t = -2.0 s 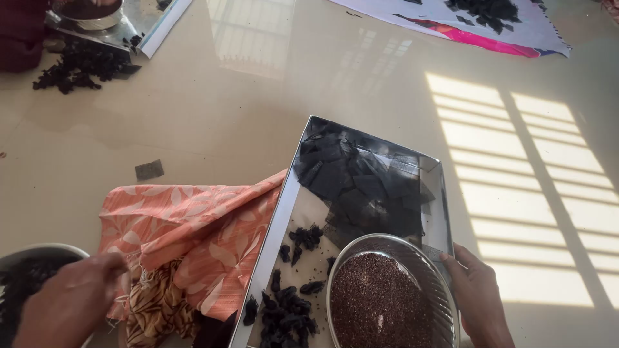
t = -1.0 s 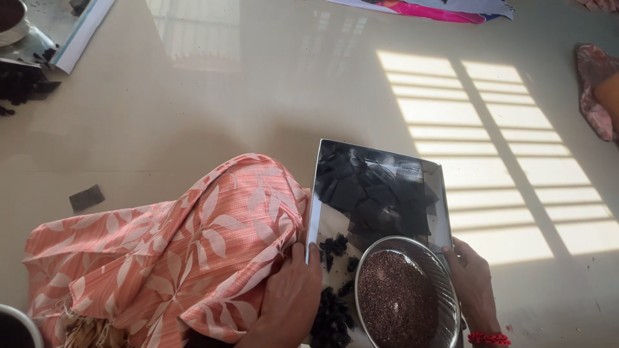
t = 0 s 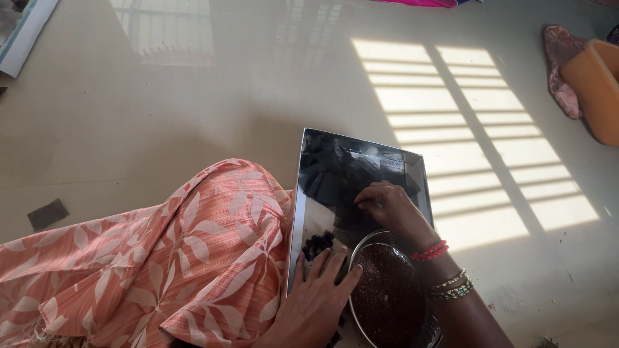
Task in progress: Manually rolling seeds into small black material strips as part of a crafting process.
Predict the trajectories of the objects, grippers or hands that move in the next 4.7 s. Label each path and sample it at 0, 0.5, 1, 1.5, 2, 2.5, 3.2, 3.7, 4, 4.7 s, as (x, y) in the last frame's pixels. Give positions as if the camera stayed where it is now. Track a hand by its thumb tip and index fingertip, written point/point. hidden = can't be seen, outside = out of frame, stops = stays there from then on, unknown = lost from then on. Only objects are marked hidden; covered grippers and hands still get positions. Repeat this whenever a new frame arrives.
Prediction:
steel bowl of seeds: (395, 293) (404, 306) (379, 295) stops
small black fabric square: hidden (403, 256) (386, 289) (381, 290) (368, 285) (370, 294) (373, 293) (375, 294) (377, 292) (379, 287)
left hand: (341, 303)/(356, 268) (363, 315)/(371, 301) (350, 321)/(355, 309) (377, 292)/(378, 289) (359, 279)/(361, 270) (361, 288)/(375, 289) (367, 289)/(380, 290) (369, 291)/(383, 293) (369, 288)/(384, 289) (370, 287)/(382, 287)
right hand: (363, 210)/(358, 203) (411, 256)/(407, 243) (396, 286)/(390, 278) (396, 291)/(385, 284) (393, 325)/(382, 310) (398, 305)/(391, 297) (390, 296)/(381, 282) (398, 298)/(391, 282) (410, 292)/(401, 277) (403, 307)/(397, 287)

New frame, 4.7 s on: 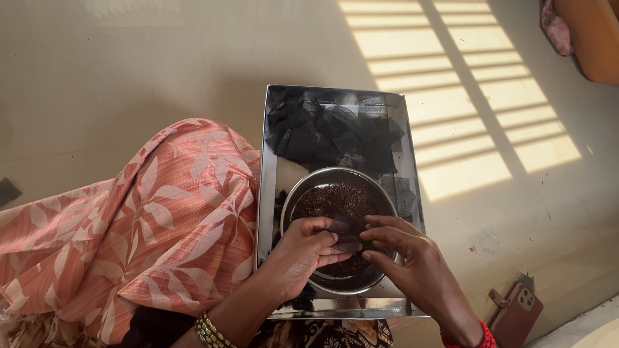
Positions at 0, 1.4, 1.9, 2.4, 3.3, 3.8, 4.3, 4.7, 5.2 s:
small black fabric square: (345, 235) (345, 233) (347, 236) (348, 237) (347, 239) (357, 239) (357, 241) stops
left hand: (336, 236)/(349, 235) (338, 235)/(346, 236) (337, 232)/(346, 234) (338, 233)/(349, 244) (342, 245)/(346, 240) (342, 238)/(346, 220) (352, 242)/(354, 238) stops

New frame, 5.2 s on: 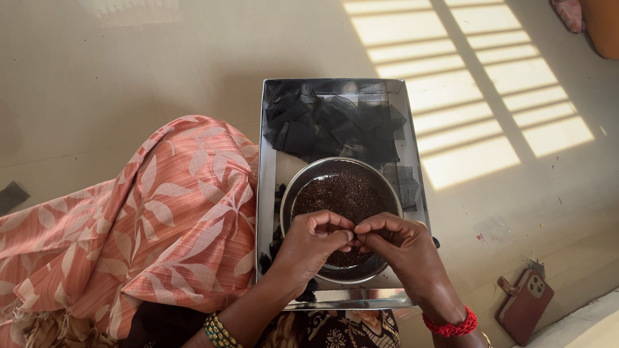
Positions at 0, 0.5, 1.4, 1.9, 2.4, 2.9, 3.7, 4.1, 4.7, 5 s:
steel bowl of seeds: (341, 220) (341, 220) (341, 220) (341, 220) (341, 220) (341, 220) (341, 220) (357, 232) (359, 248) (364, 254)
small black fabric square: (355, 236) (352, 238) (357, 234) (356, 246) (358, 238) (363, 245) (364, 246) (367, 230) hidden hidden
left hand: (350, 235)/(354, 232) (347, 233)/(349, 231) (348, 227)/(357, 230) (351, 246)/(354, 247) (353, 233)/(360, 237) (360, 249)/(363, 243) (355, 243)/(359, 236) (369, 299)/(356, 300) (373, 295)/(367, 290) (372, 293)/(365, 283)
right hand: (362, 237)/(357, 231) (358, 251)/(348, 229) (367, 238)/(364, 226) (362, 243)/(359, 244) (363, 240)/(368, 232) (365, 245)/(367, 239) (369, 249)/(369, 244) (376, 235)/(378, 227) (336, 175)/(330, 171) (328, 180)/(322, 153)

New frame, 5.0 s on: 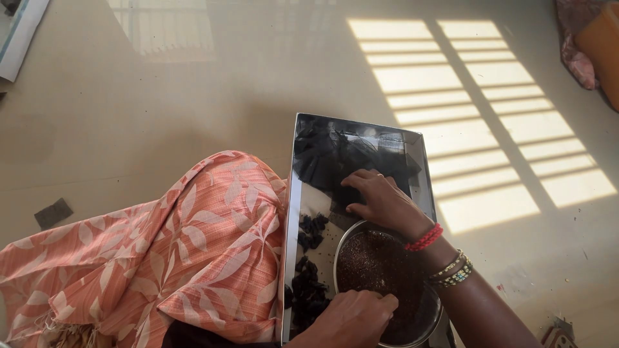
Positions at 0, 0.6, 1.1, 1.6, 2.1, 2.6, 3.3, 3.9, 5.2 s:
steel bowl of seeds: (389, 283) (388, 264) stops
small black fabric square: hidden (365, 179) (373, 257) (361, 259) (364, 272) (365, 271) (364, 267) (365, 267) (372, 259)
left hand: (390, 325)/(383, 315) (386, 284)/(384, 275) (365, 252)/(369, 254) (358, 254)/(365, 248) (361, 262)/(373, 261) (358, 264)/(372, 262) (357, 261)/(369, 257) (360, 262)/(373, 258) (366, 266)/(371, 263)
right hand: (348, 210)/(343, 184) (383, 179)/(377, 172) (394, 256)/(387, 251) (384, 298)/(378, 299) (382, 269)/(375, 262) (392, 264)/(384, 251) (394, 279)/(395, 279) (383, 268)/(380, 264) (392, 285)/(391, 280)

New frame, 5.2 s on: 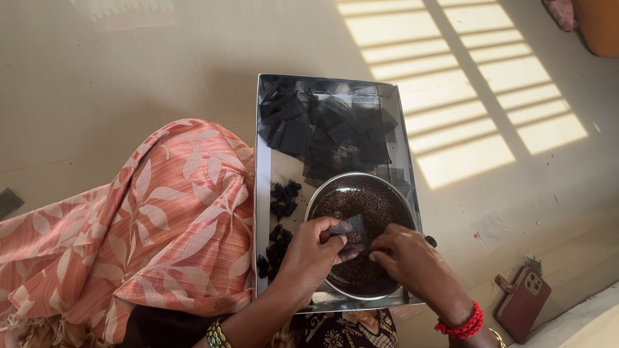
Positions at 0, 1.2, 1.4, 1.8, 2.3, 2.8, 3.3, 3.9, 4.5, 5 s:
small black fabric square: (351, 230) (349, 237) (353, 237) (359, 238) (361, 238) (365, 233) (360, 235) (364, 229) (360, 237) (366, 237)
left hand: (345, 238)/(351, 234) (345, 239)/(353, 235) (343, 237)/(352, 233) (344, 236)/(356, 235) (346, 235)/(355, 234) (362, 245)/(360, 232) (355, 241)/(356, 234) (352, 230)/(356, 222) (358, 239)/(361, 235) (361, 240)/(368, 229)
right hand: (373, 255)/(372, 249) (363, 240)/(357, 234) (369, 236)/(362, 232) (376, 234)/(369, 231) (374, 246)/(366, 235) (381, 229)/(373, 228) (368, 239)/(363, 233) (377, 230)/(369, 224) (368, 243)/(360, 236) (375, 236)/(365, 229)

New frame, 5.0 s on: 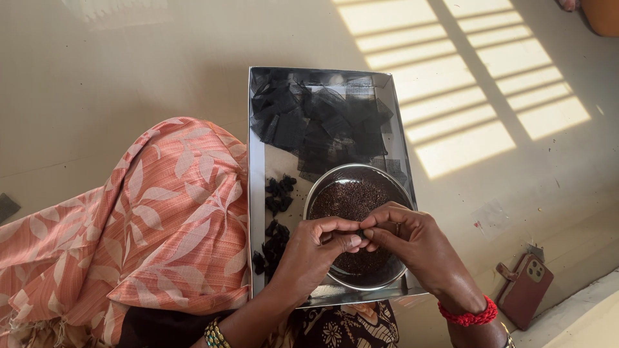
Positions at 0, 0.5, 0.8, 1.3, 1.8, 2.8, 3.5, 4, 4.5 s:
small black fabric square: (362, 234) (361, 234) (360, 235) (360, 235) (361, 237) (361, 240) (360, 242) (365, 247) (362, 240)
left hand: (357, 238)/(364, 226) (356, 239)/(361, 230) (357, 243)/(361, 234) (358, 241)/(362, 234) (358, 244)/(360, 240) (357, 244)/(357, 242) (358, 246)/(361, 244) (360, 254)/(365, 247) (359, 237)/(365, 237)
right hand: (370, 233)/(360, 226) (365, 249)/(356, 231) (365, 247)/(361, 233) (367, 240)/(361, 232) (367, 234)/(364, 235) (367, 239)/(363, 240) (367, 244)/(362, 243) stops

